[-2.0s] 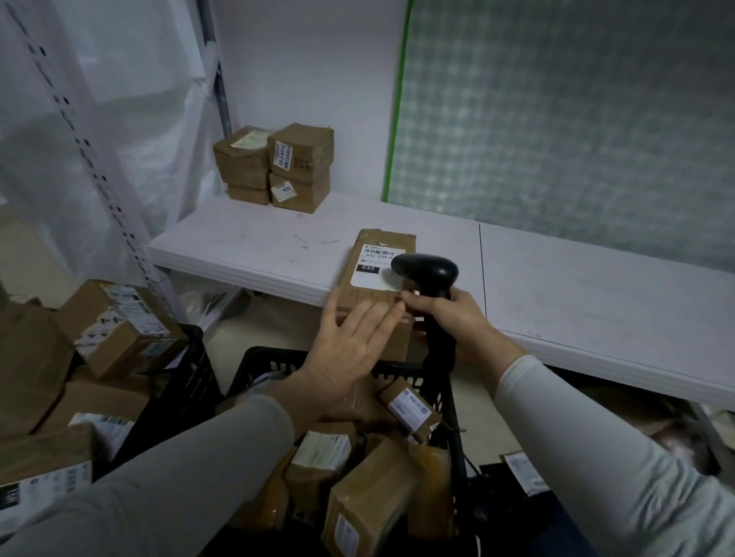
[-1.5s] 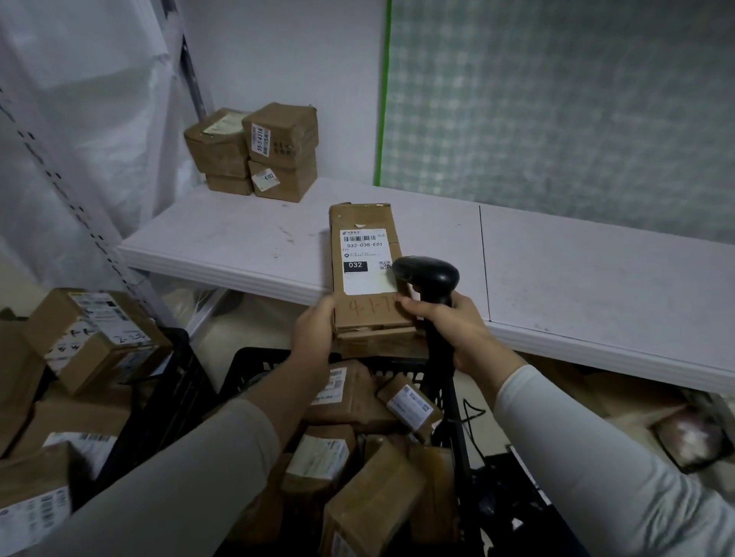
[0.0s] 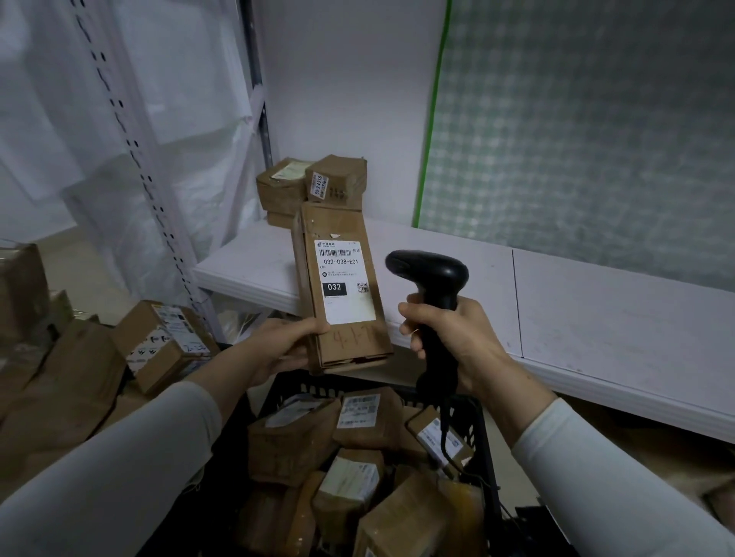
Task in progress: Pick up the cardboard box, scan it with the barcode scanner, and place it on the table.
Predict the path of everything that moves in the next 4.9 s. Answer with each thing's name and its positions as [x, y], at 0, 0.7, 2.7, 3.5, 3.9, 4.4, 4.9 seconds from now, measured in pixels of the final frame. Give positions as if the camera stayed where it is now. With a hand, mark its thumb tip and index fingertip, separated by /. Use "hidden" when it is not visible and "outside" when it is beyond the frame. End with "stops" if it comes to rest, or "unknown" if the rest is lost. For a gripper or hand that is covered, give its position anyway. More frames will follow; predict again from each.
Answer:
black barcode scanner: [436, 308] [354, 287] [371, 361] [382, 373] [375, 381] [370, 399] [369, 396]
long cardboard box with 032 label: [340, 287] [296, 278] [242, 241] stops
worn cardboard box with torn white label: [293, 438] [293, 438] [297, 434] [285, 381] stops
left hand: [328, 326]/[326, 332] [289, 280]/[291, 296] [280, 426]/[278, 434] [259, 411]/[259, 410] [251, 395]/[245, 390] [267, 378]/[248, 372] [267, 380]/[248, 372]
right hand: [401, 307]/[405, 308] [324, 283]/[332, 279] [340, 361]/[345, 359] [344, 368]/[354, 380] [347, 407]/[351, 391] [371, 427]/[368, 414] [369, 422]/[367, 409]

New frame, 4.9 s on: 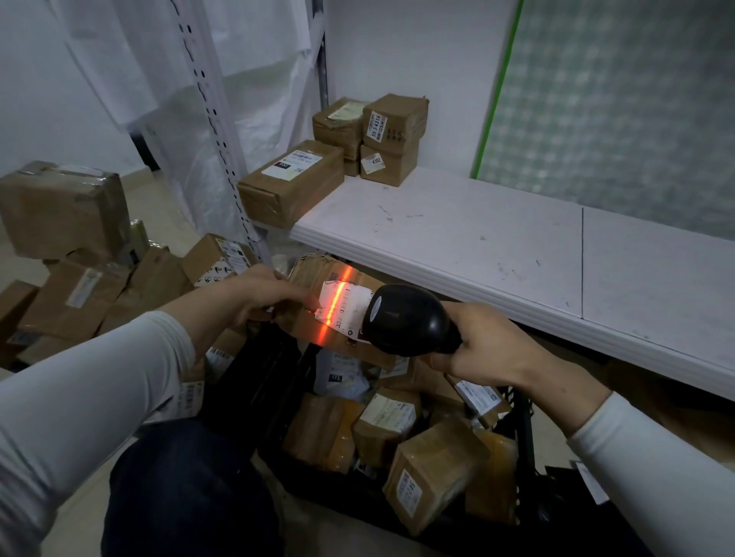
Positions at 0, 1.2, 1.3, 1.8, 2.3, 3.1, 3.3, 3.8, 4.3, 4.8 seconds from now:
black barcode scanner: [425, 328] [407, 196] [406, 189] [412, 194] [417, 207] [478, 341] [476, 344] [476, 343] [483, 365] [487, 335]
worn cardboard box with torn white label: [339, 310] [310, 86] [323, 83] [343, 80] [338, 87] stops
cardboard box marked 4-2-21: [434, 472] hidden hidden hidden hidden [439, 465] [443, 463] [384, 411] [347, 361] [358, 297]
left hand: [325, 307]/[304, 301] [313, 82]/[315, 97] [324, 78]/[325, 91] [345, 72]/[341, 84] [363, 124]/[364, 125] [457, 482]/[410, 440] [442, 506]/[415, 442] [365, 392]/[358, 392] [333, 333]/[321, 328] [320, 319]/[327, 314]
right hand: [421, 353]/[424, 338] [382, 192]/[383, 194] [381, 185]/[382, 189] [389, 194]/[390, 197] [394, 204]/[397, 211] [450, 349]/[454, 353] [450, 353]/[452, 356] [451, 365]/[452, 356] [469, 393]/[462, 363] [445, 333]/[459, 350]

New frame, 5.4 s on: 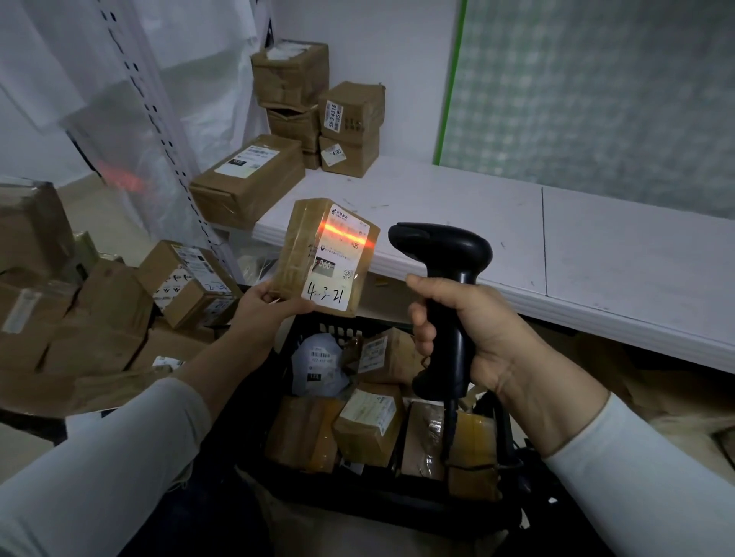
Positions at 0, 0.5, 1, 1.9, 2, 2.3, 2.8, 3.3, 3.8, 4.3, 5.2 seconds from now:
black barcode scanner: [449, 296] [448, 289] [444, 250] [410, 178] [410, 177] [407, 186] [404, 190] [415, 235] [431, 324] [454, 341] [434, 342]
cardboard box marked 4-2-21: [326, 256] [322, 253] [323, 203] [360, 48] [359, 57] [354, 57] [352, 61] [347, 75] stops
small cardboard box with white barcode label: [387, 356] [387, 356] [387, 356] [387, 356] [387, 356] [387, 356] [387, 356] [387, 356] [387, 356] [404, 360] [344, 336]
left hand: [314, 309]/[304, 288] [308, 304]/[301, 283] [303, 248]/[306, 242] [341, 37]/[345, 49] [342, 41]/[345, 51] [380, 100]/[353, 41] [366, 110]/[362, 47] [370, 179]/[353, 123] [361, 355]/[361, 352] [415, 363]/[410, 326] [321, 314]/[338, 339]
right hand: [402, 281]/[414, 295] [399, 271]/[415, 285] [401, 235]/[413, 253] [383, 174]/[388, 182] [381, 176]/[386, 186] [380, 186]/[383, 195] [380, 187]/[382, 195] [385, 238]/[391, 238] [404, 336]/[412, 340] [428, 346]/[433, 345] [404, 347]/[409, 353]

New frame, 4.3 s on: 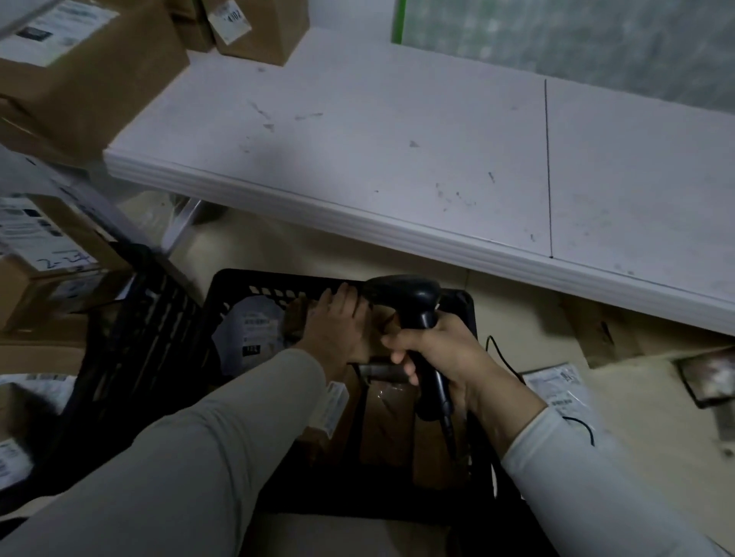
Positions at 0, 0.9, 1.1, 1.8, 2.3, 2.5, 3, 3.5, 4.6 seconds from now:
black barcode scanner: [419, 333] [385, 371] [383, 388] [425, 349] [416, 357] [385, 411] [384, 413] [380, 313] [317, 243]
small cardboard box with white barcode label: [358, 331] [251, 346] [234, 343] [249, 336] [244, 327] [218, 295] [201, 288] [173, 217] [174, 84]
left hand: [371, 338]/[364, 289] [200, 323]/[240, 354] [183, 321]/[228, 357] [162, 334]/[252, 354] [151, 313]/[242, 350] [129, 269]/[217, 318] [122, 254]/[197, 302] [94, 183]/[169, 223] [206, 128]/[164, 68]
right hand: [382, 343]/[389, 340] [336, 380]/[344, 392] [331, 403]/[343, 409] [360, 351]/[382, 325] [352, 357]/[373, 346] [329, 438]/[348, 416] [339, 449]/[353, 434] [321, 330]/[332, 309] [273, 252]/[279, 250]

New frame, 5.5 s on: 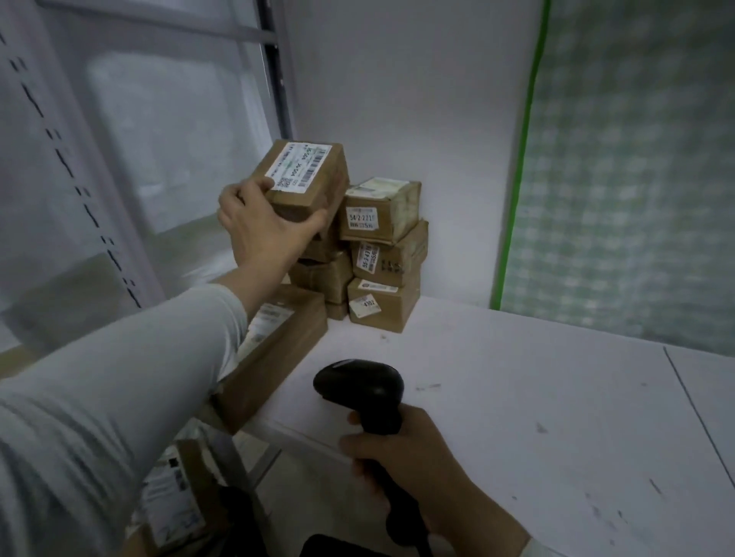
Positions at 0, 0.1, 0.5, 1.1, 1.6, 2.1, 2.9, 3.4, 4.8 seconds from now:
black barcode scanner: [379, 427] [377, 400] [379, 372] [419, 439] outside outside outside outside outside
small cardboard box with white barcode label: [301, 184] [304, 174] [313, 175] [304, 186] stops
left hand: [323, 211]/[266, 181] [323, 190]/[269, 160] [324, 170]/[283, 150] [322, 252]/[306, 227] outside outside outside outside outside
right hand: [342, 442]/[345, 429] [341, 413]/[345, 399] [344, 389]/[348, 378] [380, 448]/[385, 437] outside outside outside outside outside

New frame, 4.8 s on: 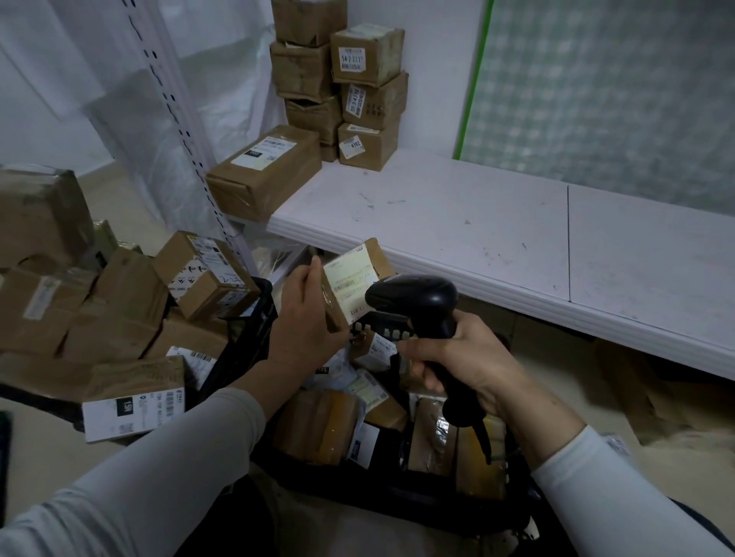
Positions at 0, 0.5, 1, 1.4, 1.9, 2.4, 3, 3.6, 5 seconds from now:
black barcode scanner: [432, 333] [443, 212] [418, 149] [408, 152] [435, 189] [467, 324] [471, 369] [473, 362] [435, 401]
small cardboard box with pale yellow label: [356, 284] [330, 105] outside [373, 3] [367, 8] hidden hidden hidden hidden
small flat brown cardboard box: [423, 364] [423, 364] [423, 364] [423, 364] [423, 364] [423, 364] [423, 364] [427, 364] [345, 407]
left hand: [346, 322]/[312, 257] [337, 138]/[289, 110] outside outside [372, 100]/[347, 74] [371, 335]/[358, 324] [395, 385]/[391, 387] [427, 365]/[415, 370] [333, 452]/[341, 404]
right hand: [396, 346]/[407, 332] [403, 210]/[409, 208] [389, 146]/[391, 143] [381, 149]/[383, 149] [406, 189]/[408, 189] [435, 330]/[440, 334] [446, 371]/[451, 377] [448, 361]/[452, 363] [408, 410]/[413, 416]

